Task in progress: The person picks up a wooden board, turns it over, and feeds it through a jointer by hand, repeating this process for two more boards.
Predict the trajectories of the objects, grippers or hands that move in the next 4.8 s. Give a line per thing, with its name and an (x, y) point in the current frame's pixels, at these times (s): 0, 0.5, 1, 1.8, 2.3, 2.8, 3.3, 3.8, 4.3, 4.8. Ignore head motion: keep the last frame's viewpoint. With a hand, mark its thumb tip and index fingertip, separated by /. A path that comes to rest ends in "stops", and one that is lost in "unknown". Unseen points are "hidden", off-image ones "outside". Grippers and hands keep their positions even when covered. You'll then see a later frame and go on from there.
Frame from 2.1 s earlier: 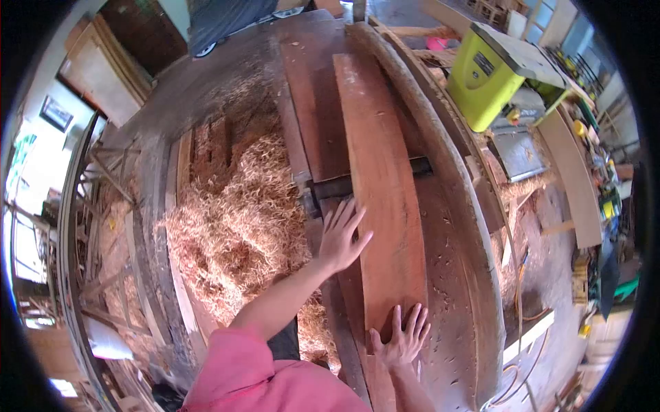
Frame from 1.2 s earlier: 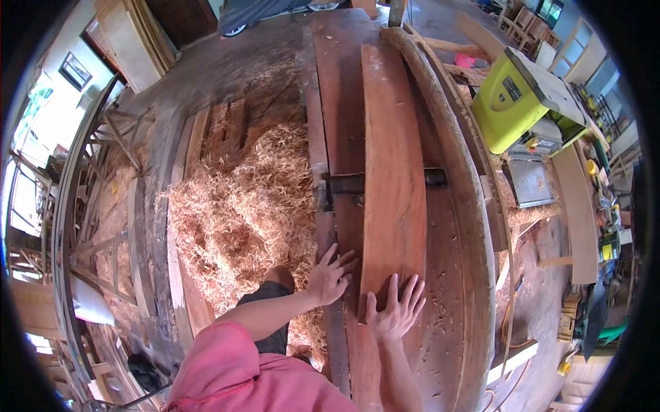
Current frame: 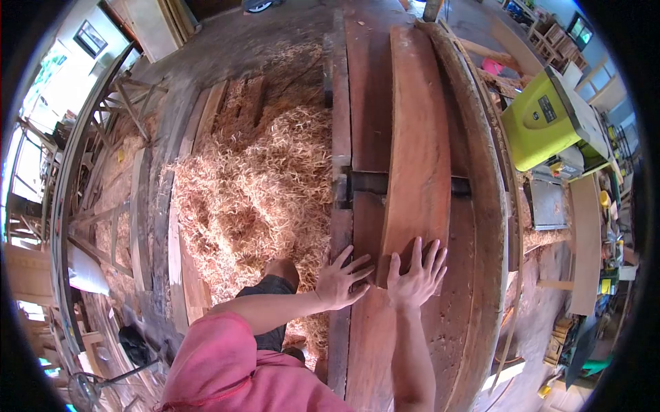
long reddish-brown wooden board: (421, 146) (416, 136) (413, 121) (406, 104) (402, 95) (399, 89) (394, 80) (348, 55) (330, 66) (352, 208)
left hand: (367, 288)/(372, 269) (368, 290)/(372, 268) (368, 291)/(373, 267) (367, 290)/(373, 267) (366, 290)/(371, 269) (366, 289)/(372, 268) (365, 288)/(370, 270) (326, 238)/(327, 226) (289, 171)/(284, 176) (340, 386)/(330, 346)
right hand: (395, 255)/(421, 239) (396, 235)/(421, 219) (398, 215)/(421, 201) (397, 185)/(419, 173) (395, 171)/(416, 160) (394, 157)/(414, 147) (394, 145)/(414, 133) (309, 118)/(338, 103) (287, 206)/(304, 174) (329, 377)/(350, 368)

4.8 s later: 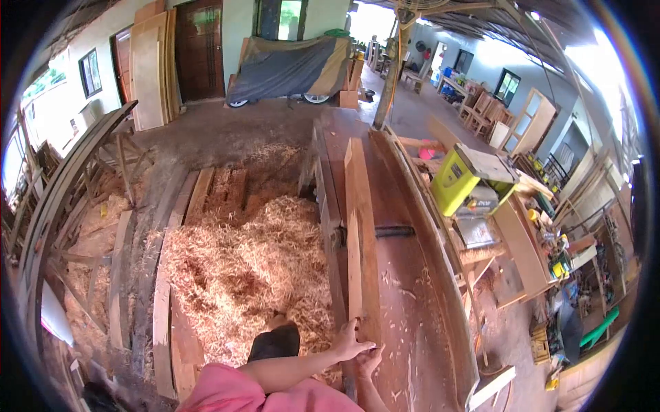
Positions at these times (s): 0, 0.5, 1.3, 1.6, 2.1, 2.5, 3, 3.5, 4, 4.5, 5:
long reddish-brown wooden board: (360, 227) (382, 315) (358, 405) outside outside outside outside outside outside stops
left hand: (372, 344)/(356, 320) outside/(347, 404) outside outside outside outside/(206, 404) (261, 355)/(280, 347) (339, 385)/(361, 375) (374, 402)/(389, 385) (417, 321)/(415, 286) (436, 357)/(449, 330)
right hand: (362, 343)/(373, 336) outside outside outside outside outside outside outside outside outside outside

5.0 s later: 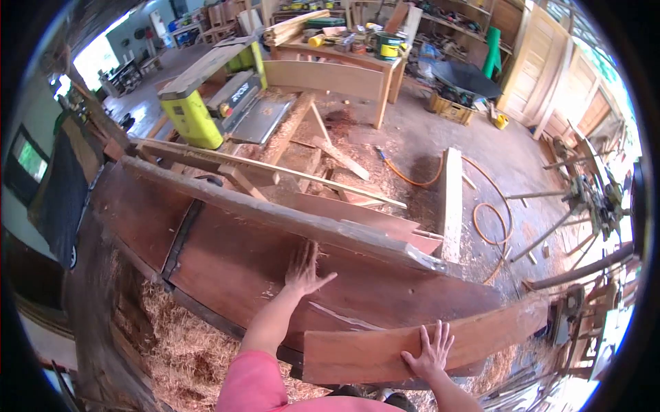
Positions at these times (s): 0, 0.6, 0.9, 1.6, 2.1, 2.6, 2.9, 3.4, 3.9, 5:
long reddish-brown wooden board: (433, 350) (469, 339) (489, 332) (453, 310) (433, 299) (390, 287) (366, 283) (325, 270) (305, 262) (296, 267)
left hand: (334, 276)/(313, 240) (441, 314)/(453, 287) (493, 272)/(489, 257) (421, 313)/(401, 302) (431, 286)/(408, 278) unknown
right hand: (401, 356)/(423, 329) (407, 353)/(425, 326) (412, 353)/(428, 327) (467, 331)/(467, 305) (512, 332)/(511, 307) (492, 328)/(494, 299) (483, 331)/(479, 303) (448, 329)/(442, 301) (424, 323)/(418, 296) (416, 324)/(412, 297)

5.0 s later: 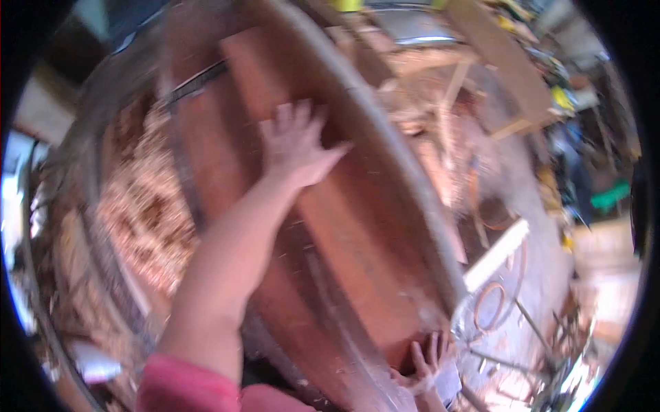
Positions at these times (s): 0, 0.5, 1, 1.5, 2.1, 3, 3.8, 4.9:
long reddish-brown wooden board: (335, 206) (351, 220) (348, 202) (329, 177) (327, 162) (317, 132) (310, 119) hidden
left hand: (345, 145)/(318, 106) (334, 135)/(315, 97) (330, 123)/(312, 85) (324, 111)/(305, 76) unknown
right hand: (388, 372)/(413, 345) (384, 365)/(407, 337) (380, 357)/(406, 328) (376, 349)/(403, 316) (372, 340)/(399, 305) (359, 318)/(387, 278) (348, 292)/(374, 251) unknown

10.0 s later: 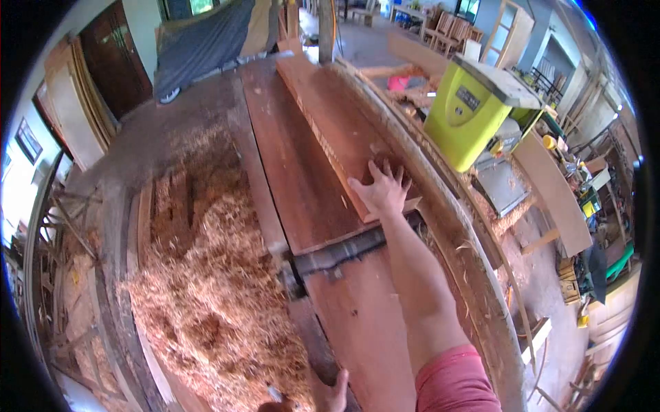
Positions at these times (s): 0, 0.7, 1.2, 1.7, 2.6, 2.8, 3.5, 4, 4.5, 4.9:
long reddish-brown wooden board: (340, 126) (254, 123) (264, 156) outside outside outside hidden hidden hidden hidden
left hand: (349, 371)/(309, 359) (197, 201)/(207, 212) (255, 309)/(246, 303) outside unknown
right hand: (349, 182)/(372, 161) (323, 406)/(345, 383) (325, 406)/(357, 383) outside unknown

